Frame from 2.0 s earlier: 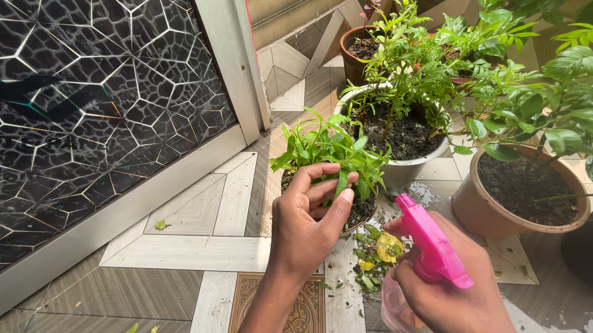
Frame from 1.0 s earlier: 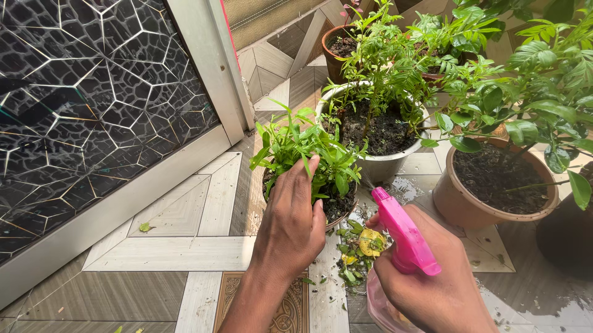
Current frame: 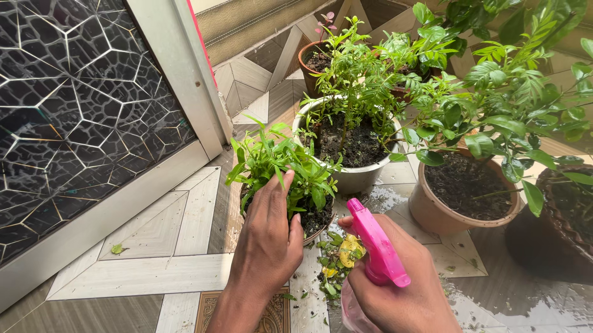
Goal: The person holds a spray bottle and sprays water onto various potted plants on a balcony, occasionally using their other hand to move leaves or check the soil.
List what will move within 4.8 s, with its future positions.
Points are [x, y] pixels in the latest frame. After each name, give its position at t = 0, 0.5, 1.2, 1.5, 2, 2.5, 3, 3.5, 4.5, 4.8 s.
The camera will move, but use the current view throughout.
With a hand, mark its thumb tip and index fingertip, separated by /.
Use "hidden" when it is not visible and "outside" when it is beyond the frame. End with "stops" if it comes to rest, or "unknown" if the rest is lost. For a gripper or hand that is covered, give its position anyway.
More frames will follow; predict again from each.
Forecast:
pink spray bottle: [373, 272] [406, 262] [530, 236] [529, 225] [519, 226] [512, 231] [397, 261] [375, 280] [492, 235] [569, 234]
left hand: [297, 218]/[286, 170] [308, 215]/[287, 166] [409, 213]/[399, 171] [410, 217]/[402, 169] [389, 211]/[381, 167] [359, 204]/[354, 193] [309, 222]/[295, 195] [299, 213]/[290, 177] [322, 206]/[309, 180] [349, 208]/[333, 186]
right hand: [361, 269]/[348, 221] [384, 250]/[382, 205] [506, 217]/[512, 181] [509, 211]/[518, 166] [498, 212]/[507, 163] [492, 211]/[498, 174] [381, 253]/[370, 204] [358, 273]/[344, 231] [466, 222]/[473, 172] [543, 214]/[548, 169]

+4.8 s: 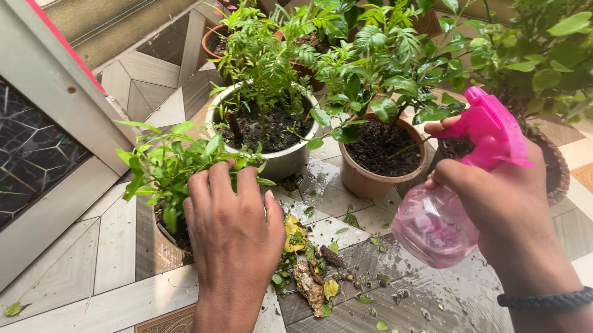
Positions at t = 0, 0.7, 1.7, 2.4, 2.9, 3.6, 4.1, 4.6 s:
pink spray bottle: [461, 180] [456, 189] [461, 178] [455, 181] [581, 168] [572, 173] [507, 193] [466, 190]
left hand: [272, 199]/[252, 180] [332, 197]/[323, 154] [419, 120]/[388, 80] [410, 108]/[388, 80] [523, 132]/[507, 103] [588, 97]/[589, 44] [430, 147]/[427, 118] [406, 162]/[399, 113]
right hand: [440, 167]/[438, 125] [437, 177]/[433, 140] [443, 162]/[446, 127] [435, 164]/[440, 121] [557, 143]/[573, 93] [574, 141]/[565, 121] [487, 166]/[466, 132] [449, 168]/[439, 138]

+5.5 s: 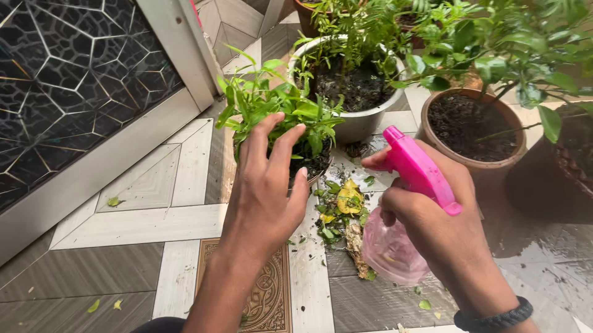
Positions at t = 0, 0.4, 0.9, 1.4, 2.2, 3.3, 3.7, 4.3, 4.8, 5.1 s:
pink spray bottle: [406, 205] [394, 213] [400, 213] [399, 215] [514, 196] [548, 186] [549, 190] outside outside outside
left hand: [303, 174]/[297, 126] [300, 174]/[295, 127] [299, 174]/[287, 125] [302, 174]/[290, 125] [399, 168]/[391, 117] [425, 190]/[425, 133] [429, 191]/[430, 138] outside outside outside
right hand: [394, 202]/[376, 166] [378, 210]/[358, 171] [386, 210]/[364, 177] [388, 206]/[368, 179] [503, 171]/[493, 144] [540, 162]/[542, 132] [540, 164]/[531, 144] outside outside outside

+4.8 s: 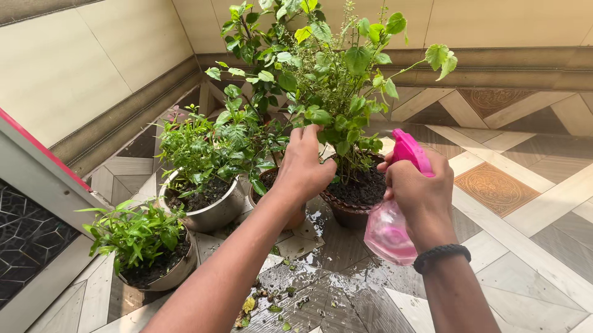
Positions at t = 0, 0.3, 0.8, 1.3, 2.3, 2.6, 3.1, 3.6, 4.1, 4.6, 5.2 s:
pink spray bottle: [398, 197] [394, 200] [389, 203] [377, 207] [323, 228] [318, 231] [313, 233] [222, 265] [196, 307] [200, 302] [210, 298]
left hand: [327, 161]/[318, 125] [315, 169]/[303, 138] [308, 173]/[301, 143] [284, 179]/[279, 147] [245, 199]/[246, 188] [246, 197]/[248, 187] [233, 213]/[237, 179] [149, 262]/[124, 235] [132, 263]/[115, 251] [148, 264]/[118, 246] [173, 269]/[164, 256]
right hand: [395, 167]/[386, 159] [388, 172]/[377, 160] [382, 173]/[371, 165] [370, 178]/[359, 173] [309, 208]/[300, 195] [305, 211]/[296, 200] [299, 213]/[289, 202] [205, 242]/[197, 229] [175, 283]/[179, 285] [178, 279]/[186, 286] [189, 279]/[191, 282]

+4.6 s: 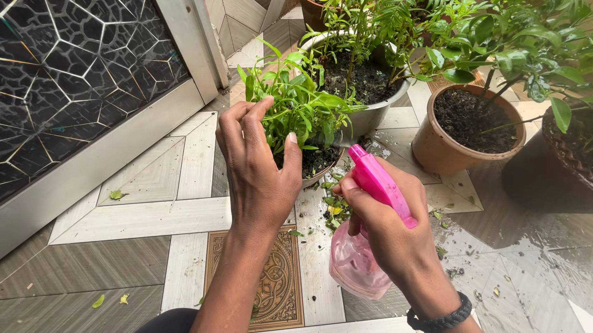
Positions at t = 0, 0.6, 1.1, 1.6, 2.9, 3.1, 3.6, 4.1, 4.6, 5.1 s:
pink spray bottle: [369, 222] [382, 222] [384, 222] [377, 220] [383, 228] [388, 227] [404, 231] [512, 200] outside outside
left hand: [290, 140]/[267, 100] [324, 160]/[323, 139] [325, 160]/[320, 130] [317, 150]/[313, 124] [327, 162]/[318, 123] [324, 163]/[315, 120] [317, 160]/[308, 117] [348, 160]/[335, 117] [497, 119]/[514, 64] [482, 98]/[511, 58]
right hand: [347, 180]/[343, 191] [358, 185]/[350, 188] [361, 190]/[354, 191] [352, 186]/[348, 181] [370, 209]/[359, 190] [378, 205]/[364, 183] [390, 205]/[376, 188] [496, 161]/[482, 128] outside/[578, 151] outside

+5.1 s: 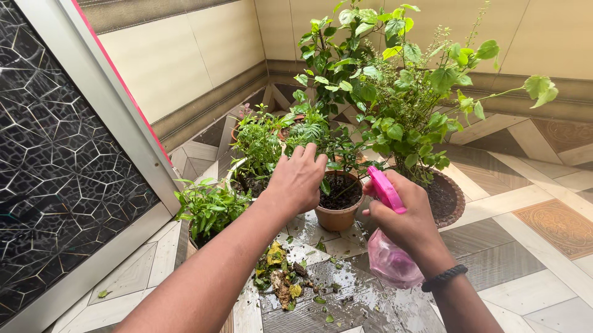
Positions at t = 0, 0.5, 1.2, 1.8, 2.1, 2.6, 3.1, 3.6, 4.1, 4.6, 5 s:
pink spray bottle: [391, 228] [425, 212] [441, 216] [396, 247] [386, 243] [372, 248] [292, 256] [275, 270] [277, 269] stops
left hand: [309, 187]/[315, 166] [348, 175]/[360, 146] [362, 179]/[380, 142] [327, 194]/[334, 168] [320, 203]/[325, 178] [308, 203]/[310, 172] [238, 227]/[221, 205] [244, 233]/[217, 210] [240, 232]/[218, 215] [251, 236]/[244, 232] [250, 239]/[243, 226]
right hand: [375, 201]/[368, 192] [414, 182]/[411, 172] [438, 181]/[431, 173] [378, 213]/[371, 206] [370, 217]/[363, 208] [357, 225]/[348, 213] [274, 242]/[259, 229] [263, 261]/[254, 253] [267, 260]/[257, 251] [272, 260]/[263, 250] [273, 263]/[263, 251]

